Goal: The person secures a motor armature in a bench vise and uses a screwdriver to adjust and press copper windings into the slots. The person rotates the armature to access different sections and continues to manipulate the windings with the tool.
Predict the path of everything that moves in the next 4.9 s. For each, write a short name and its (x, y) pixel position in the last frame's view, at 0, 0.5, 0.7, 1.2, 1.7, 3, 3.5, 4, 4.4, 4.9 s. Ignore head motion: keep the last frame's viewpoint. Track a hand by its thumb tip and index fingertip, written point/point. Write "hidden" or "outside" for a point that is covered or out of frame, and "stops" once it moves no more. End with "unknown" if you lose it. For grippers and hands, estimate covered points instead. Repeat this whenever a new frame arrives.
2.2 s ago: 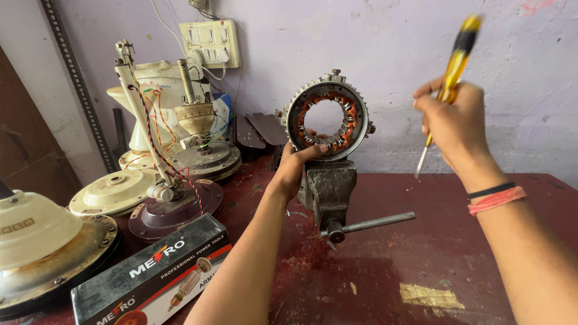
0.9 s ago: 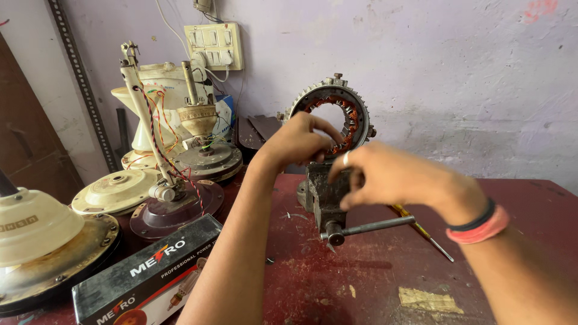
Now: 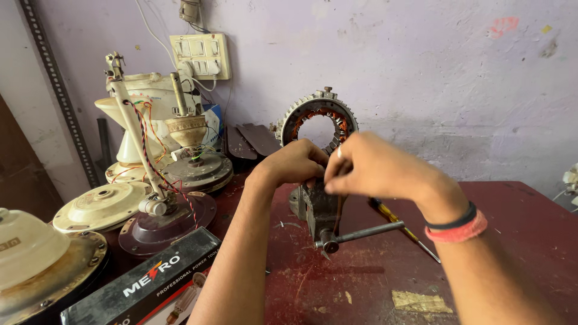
thin loose copper wire: (339, 212) (330, 210) (318, 245) (317, 236) hidden (322, 248) (321, 247) (317, 248) (320, 250) (323, 253)
left hand: (319, 173)/(329, 173) (322, 165)/(318, 166) (322, 158)/(321, 170) (313, 163)/(311, 173) (303, 156)/(297, 163) (260, 130)/(288, 130) (252, 127)/(306, 135) (267, 128)/(303, 136) (271, 131)/(304, 137) (273, 131)/(309, 137)
right hand: (333, 187)/(328, 183) (338, 149)/(338, 147) (332, 148)/(331, 145) (333, 177)/(336, 170) (341, 160)/(331, 150) (337, 147)/(327, 140) (334, 153)/(319, 139) (330, 149)/(317, 138) (335, 162)/(319, 139) (333, 151)/(321, 145)

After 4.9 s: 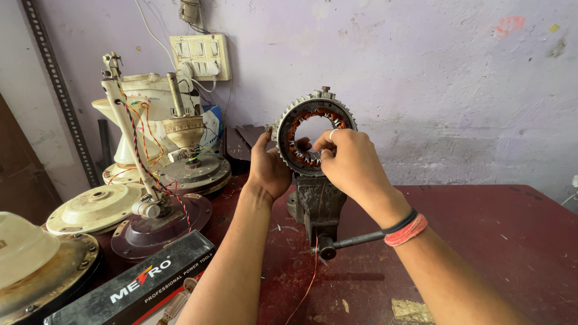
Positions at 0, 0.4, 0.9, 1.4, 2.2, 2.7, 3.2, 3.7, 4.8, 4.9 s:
thin loose copper wire: (316, 257) (307, 254) (316, 256) (310, 253) (311, 253) (313, 250) (313, 244) (313, 240) (306, 240) (308, 239)
left hand: (267, 132)/(305, 138) (266, 132)/(305, 139) (265, 132)/(305, 139) (261, 127)/(306, 141) (258, 129)/(309, 144) (277, 152)/(304, 146) (306, 158)/(308, 151) (311, 166)/(305, 153) (309, 169)/(311, 163) (309, 169)/(313, 164)
right hand: (328, 152)/(316, 146) (320, 154)/(313, 155) (312, 165)/(317, 163) (311, 167)/(315, 164) (323, 171)/(329, 183) (324, 161)/(325, 161) (322, 163)/(321, 158) (323, 157)/(324, 152) (317, 188)/(313, 179) (317, 191)/(315, 185)

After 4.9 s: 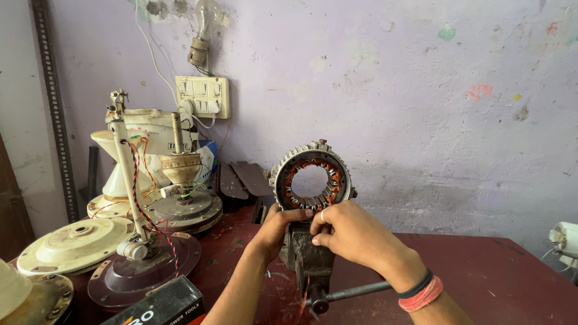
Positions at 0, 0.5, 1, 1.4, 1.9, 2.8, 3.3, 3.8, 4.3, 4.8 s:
thin loose copper wire: (305, 293) (304, 291) (305, 304) (303, 309) (300, 302) (286, 322) outside stops
left hand: (307, 214)/(310, 208) (308, 214)/(313, 205) (309, 210)/(313, 202) (313, 213)/(311, 196) (314, 211)/(310, 193) (315, 212)/(312, 194) (313, 211)/(309, 194) (317, 212)/(312, 193) (314, 208)/(304, 184) (314, 209)/(306, 188)
right hand: (316, 240)/(314, 233) (323, 240)/(326, 242) (328, 251)/(333, 250) (323, 259)/(328, 257) (324, 290)/(334, 292) (302, 308)/(302, 308) (358, 165)/(375, 155) (324, 201)/(332, 182) (324, 205)/(326, 186) (324, 207)/(323, 193)

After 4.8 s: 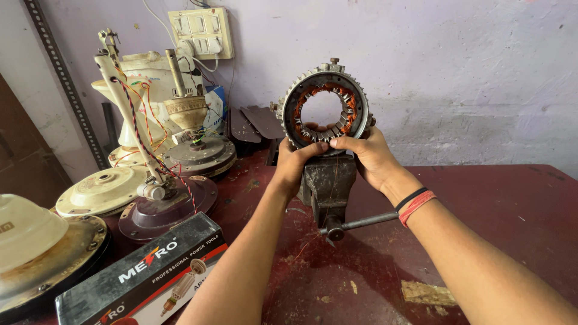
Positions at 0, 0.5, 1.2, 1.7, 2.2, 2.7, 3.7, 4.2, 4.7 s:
yellow-handled screwdriver: (410, 211) (410, 211) (410, 211) (415, 215) (460, 89) (405, 138) (364, 176) (361, 170) (367, 166)
right hand: (335, 143)/(334, 130) (340, 141)/(355, 123) (429, 242)/(438, 237) (424, 228)/(434, 222) (429, 103)/(432, 111) (353, 139)/(349, 136) (337, 154)/(339, 146) (336, 150)/(340, 145) (341, 151)/(342, 144)

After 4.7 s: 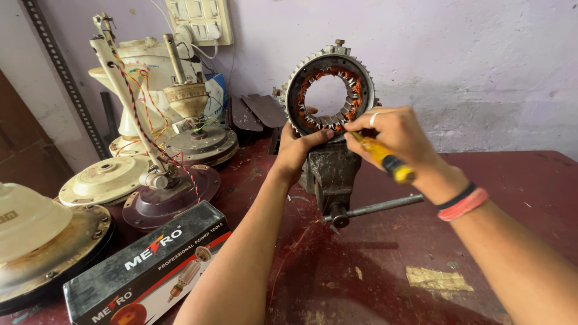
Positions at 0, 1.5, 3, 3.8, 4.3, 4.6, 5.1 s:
yellow-handled screwdriver: (373, 150) (409, 120) (418, 113) (410, 139) (411, 123) (404, 135) (390, 171)
left hand: (329, 133)/(316, 112) (329, 134)/(325, 120) (321, 128)/(316, 118) stops
right hand: (346, 136)/(346, 129) (354, 118)/(354, 128) (361, 122)/(359, 121) (358, 131)/(358, 132) (361, 121)/(359, 122) (360, 127)/(360, 132) (358, 147)/(361, 149)

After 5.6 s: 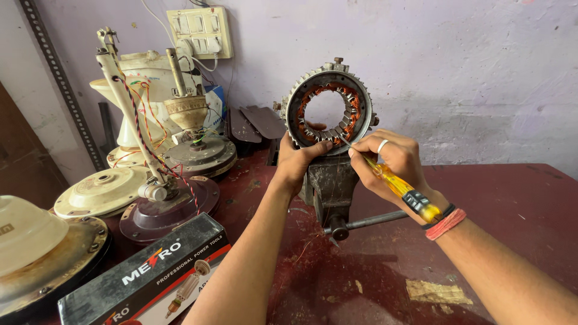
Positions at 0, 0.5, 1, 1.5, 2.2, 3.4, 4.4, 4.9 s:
yellow-handled screwdriver: (387, 175) (369, 165) (386, 172) (347, 181) (381, 136) (406, 98) (476, 119) (436, 105)
left hand: (330, 146)/(322, 128) (330, 145)/(319, 129) (329, 148)/(318, 130) (325, 146)/(315, 128) (329, 148)/(315, 130) (329, 145)/(317, 129) (329, 157)/(319, 131) (324, 149)/(312, 141)
right hand: (353, 150)/(356, 151) (342, 148)/(346, 144) (346, 146)/(349, 148) (322, 153)/(329, 154) (337, 133)/(338, 138) (355, 123)/(359, 133) (444, 66)/(419, 86) (392, 94)/(392, 104)

